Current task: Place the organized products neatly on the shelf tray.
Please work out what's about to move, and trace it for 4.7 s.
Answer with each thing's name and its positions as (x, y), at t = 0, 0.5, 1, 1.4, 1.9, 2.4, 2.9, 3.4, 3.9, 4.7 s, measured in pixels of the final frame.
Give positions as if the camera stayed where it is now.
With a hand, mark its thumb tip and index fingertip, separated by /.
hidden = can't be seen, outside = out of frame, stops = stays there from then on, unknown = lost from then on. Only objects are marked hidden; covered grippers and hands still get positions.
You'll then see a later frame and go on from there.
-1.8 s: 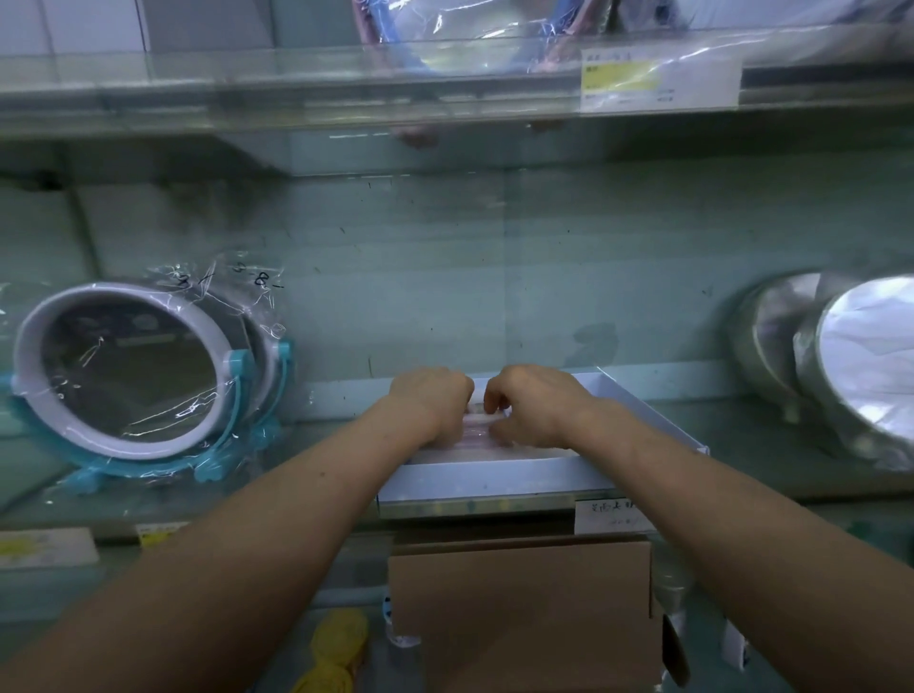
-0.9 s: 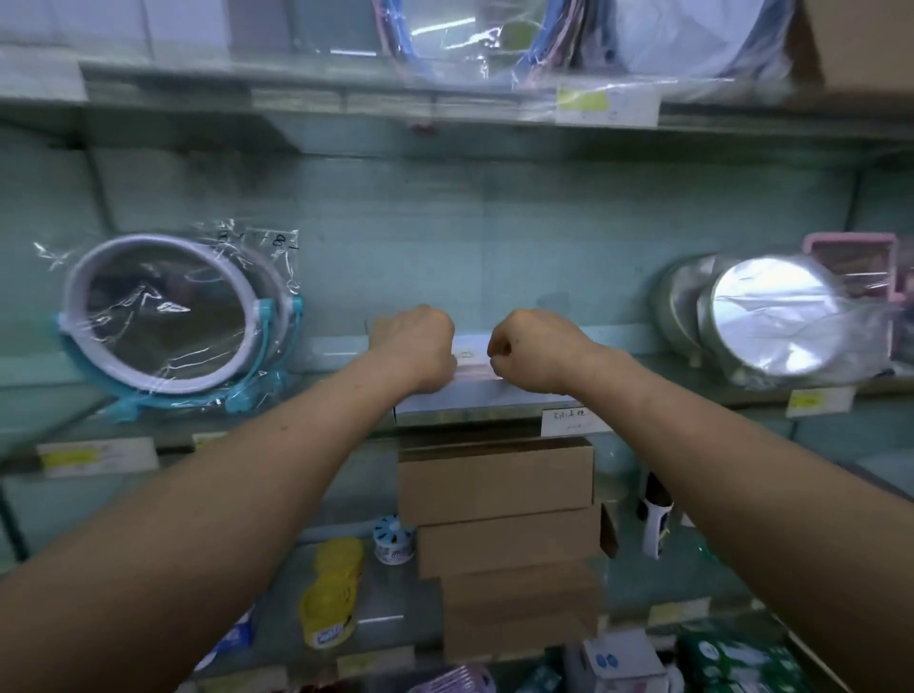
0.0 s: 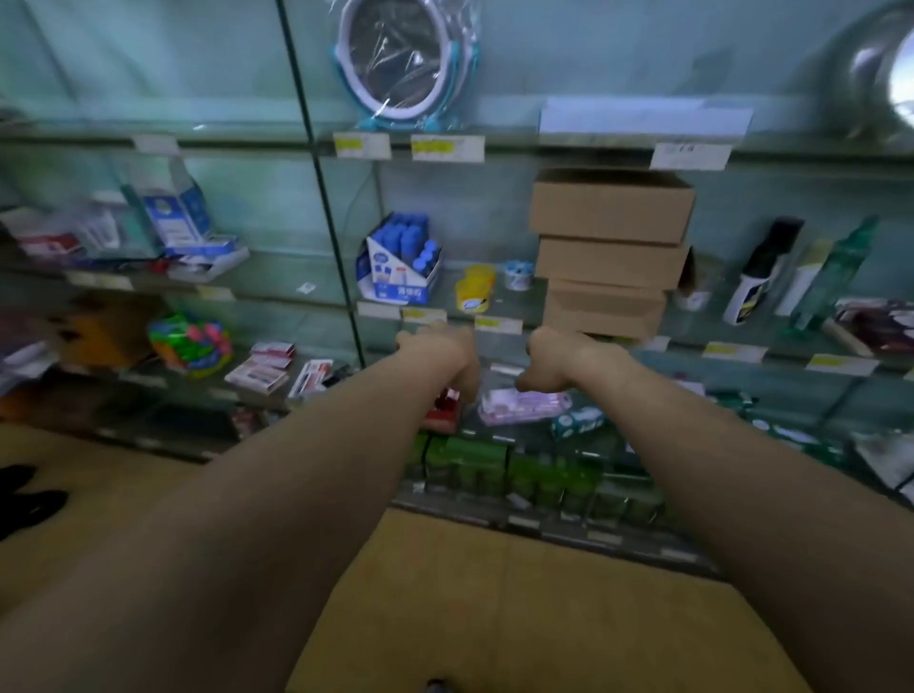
left hand: (471, 405)/(460, 341) (340, 476)/(328, 414) (216, 465)/(220, 407) (155, 440)/(159, 390) (135, 354)/(129, 309) (140, 276)/(137, 234) (35, 194)/(38, 147) outside outside outside
right hand: (515, 381)/(531, 365) (392, 439)/(402, 422) (265, 433)/(278, 423) (194, 410)/(208, 394) (150, 331)/(170, 310) (156, 264)/(172, 241) (35, 189)/(56, 160) outside outside outside

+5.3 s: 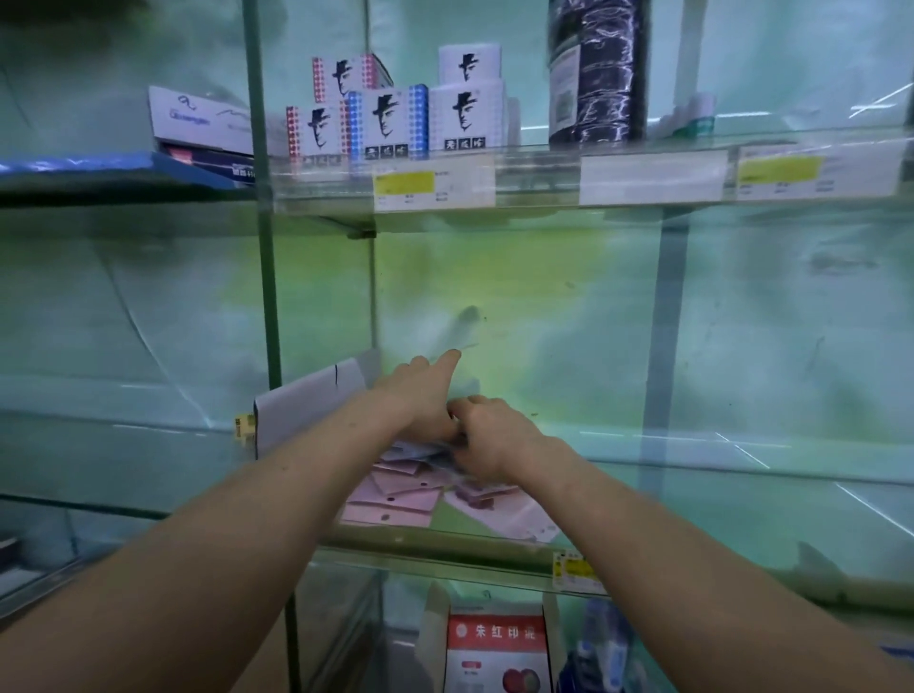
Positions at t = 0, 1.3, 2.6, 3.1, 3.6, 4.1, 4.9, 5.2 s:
lilac-pink flat packet: hidden (505, 406) (794, 431) outside hidden hidden hidden hidden
left hand: (464, 429)/(455, 344) (479, 432)/(458, 367) (652, 398)/(654, 415) outside unknown
right hand: (447, 449)/(449, 422) (539, 405)/(533, 403) (846, 459)/(851, 470) outside unknown

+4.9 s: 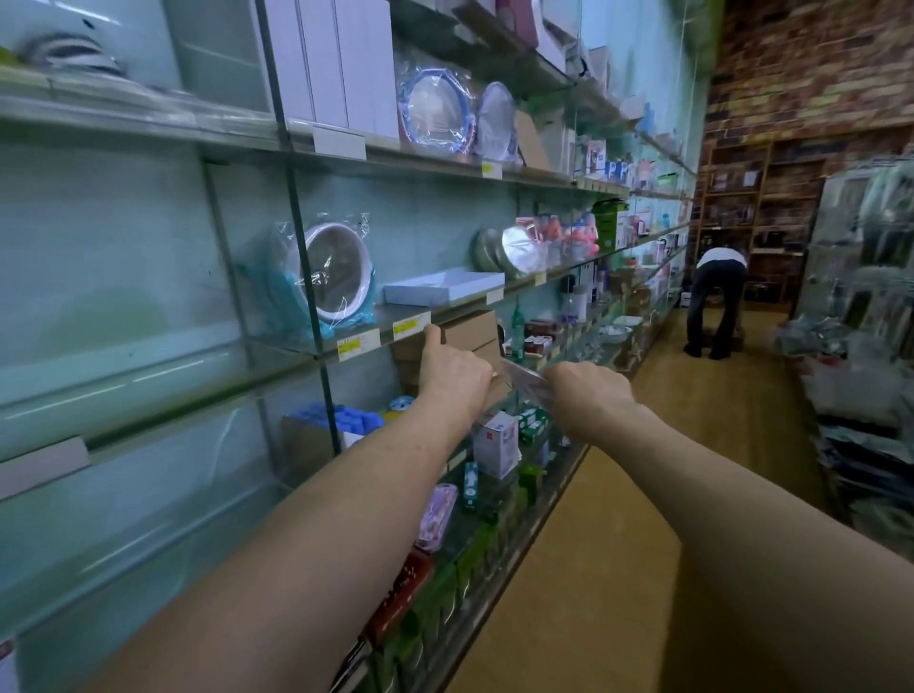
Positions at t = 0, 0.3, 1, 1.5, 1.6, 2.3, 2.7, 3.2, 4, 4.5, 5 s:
lilac-pink flat packet: (527, 381) (538, 357) (577, 310) (539, 273) (529, 265) (481, 252) (460, 244) (436, 256) (431, 261) (434, 264) (427, 278)
pink flat packet with cartoon print: hidden hidden hidden (510, 259) (502, 251) (460, 239) (433, 255) (426, 277) (432, 281) (419, 265) (418, 245)
left hand: (464, 375)/(465, 387) (484, 352)/(481, 361) (520, 307)/(525, 315) (488, 261)/(497, 268) (478, 254)/(486, 261) (443, 238)/(450, 247) (428, 242)/(427, 251) (423, 264)/(404, 254) (423, 271)/(426, 262) (408, 259)/(416, 253) (412, 240)/(409, 234)
right hand: (552, 392)/(549, 389) (569, 367)/(556, 358) (605, 313)/(593, 310) (567, 276)/(547, 272) (556, 268)/(540, 268) (501, 252)/(491, 251) (474, 244)/(473, 247) (446, 258)/(440, 263) (452, 264)/(439, 248) (448, 262)/(443, 249) (438, 274)/(433, 270)

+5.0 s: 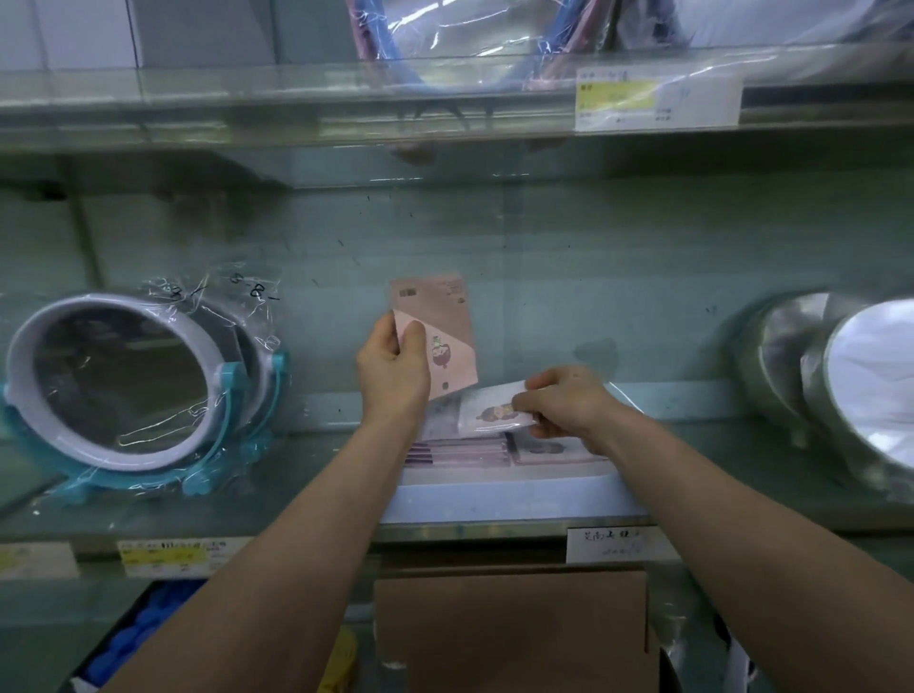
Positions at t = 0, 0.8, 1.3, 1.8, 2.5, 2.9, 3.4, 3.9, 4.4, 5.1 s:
lilac-pink flat packet: (481, 410) (491, 379) (498, 359) (494, 372) (547, 406) (539, 437) (541, 440) (538, 442) hidden hidden
pink flat packet with cartoon print: (436, 337) (480, 363) (495, 365) (494, 377) (547, 411) (539, 443) (541, 446) (538, 448) hidden hidden
left hand: (409, 326)/(417, 309) (456, 347)/(462, 341) (462, 377)/(468, 349) (462, 379)/(466, 363) (495, 390)/(510, 386) (492, 399)/(506, 397) (507, 407)/(501, 396) (506, 416)/(478, 431) (502, 404)/(490, 390) outside
right hand: (511, 407)/(519, 392) (507, 375)/(498, 377) (559, 381)/(538, 349) (541, 388)/(522, 332) (585, 404)/(560, 413) (560, 451)/(550, 443) (556, 448)/(527, 429) (567, 436)/(526, 444) (558, 419)/(513, 414) outside

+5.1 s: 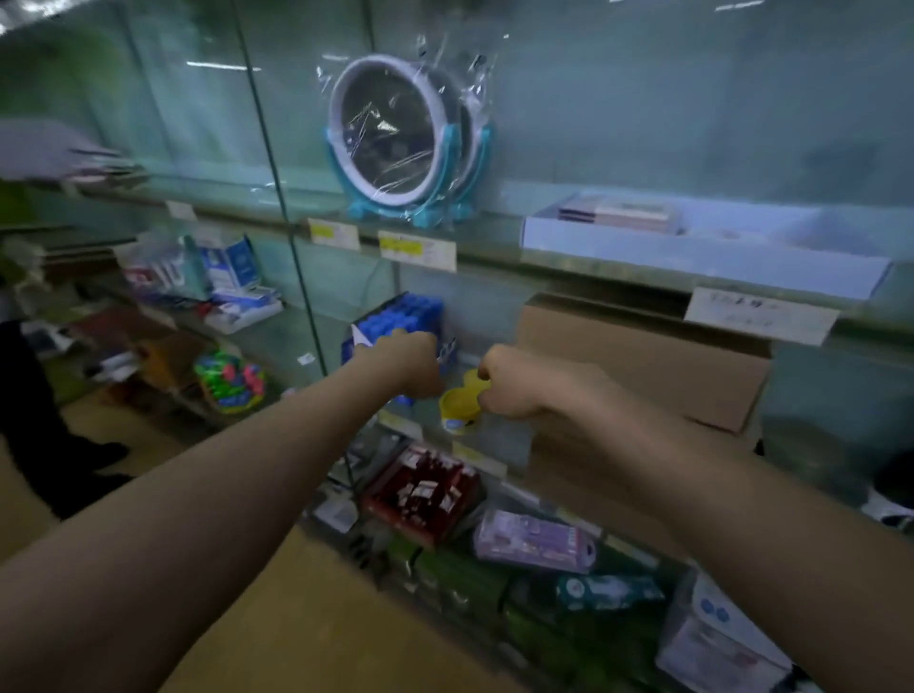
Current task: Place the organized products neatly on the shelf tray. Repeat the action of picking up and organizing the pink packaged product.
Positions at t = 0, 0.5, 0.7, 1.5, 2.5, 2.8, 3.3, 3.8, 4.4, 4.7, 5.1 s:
left hand: (433, 389)/(424, 354) (376, 461)/(363, 399) (345, 466)/(344, 403) (154, 355)/(172, 302) (134, 158)/(137, 118) (151, 153)/(153, 118) (143, 150)/(147, 116) (131, 143)/(137, 109) (130, 147)/(131, 112) (108, 147)/(113, 115) (89, 145)/(93, 109)
right hand: (478, 405)/(489, 396) (443, 437)/(443, 436) (406, 434)/(409, 428) (193, 342)/(189, 340) (172, 152)/(168, 149) (175, 145)/(178, 144) (151, 143)/(154, 139) (144, 133)/(155, 129) (139, 139)/(144, 136) (117, 140)/(124, 139) (97, 144)/(111, 144)

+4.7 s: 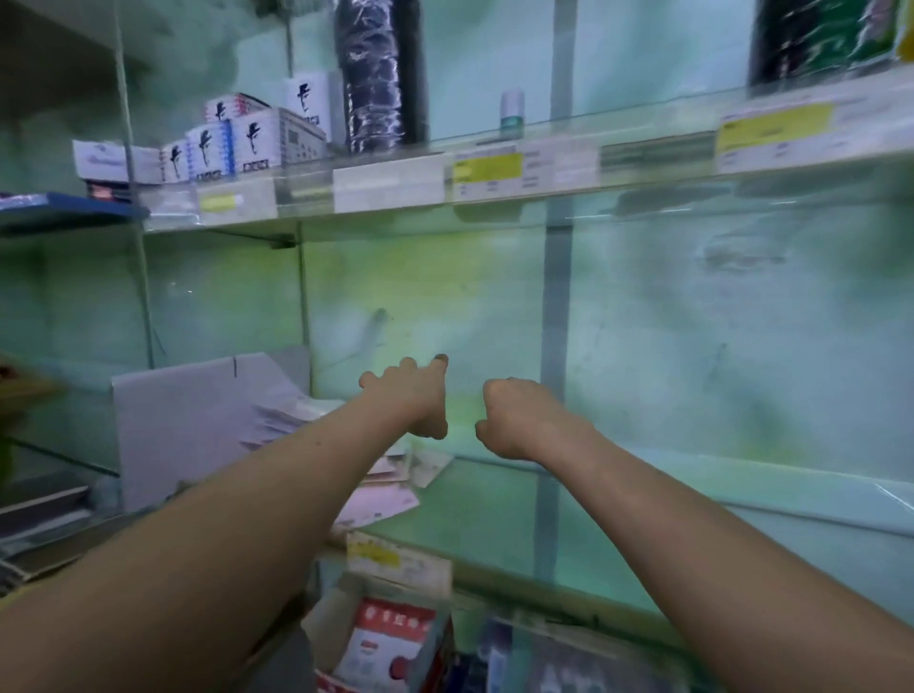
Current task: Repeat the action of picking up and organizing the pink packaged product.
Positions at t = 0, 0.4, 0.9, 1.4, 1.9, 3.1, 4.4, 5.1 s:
pink flat packet: hidden hidden hidden (338, 378) (388, 364) (410, 411) outside hidden
left hand: (437, 423)/(439, 353) (367, 411)/(373, 339) (345, 429)/(336, 412) (319, 354)/(338, 359) (364, 356)/(364, 363) (383, 392)/(375, 388) (817, 568)/(779, 598) unknown
right hand: (492, 414)/(493, 407) (418, 417)/(429, 412) (368, 417)/(367, 407) (364, 396)/(396, 370) (405, 373)/(411, 371) (413, 417)/(427, 408) outside unknown

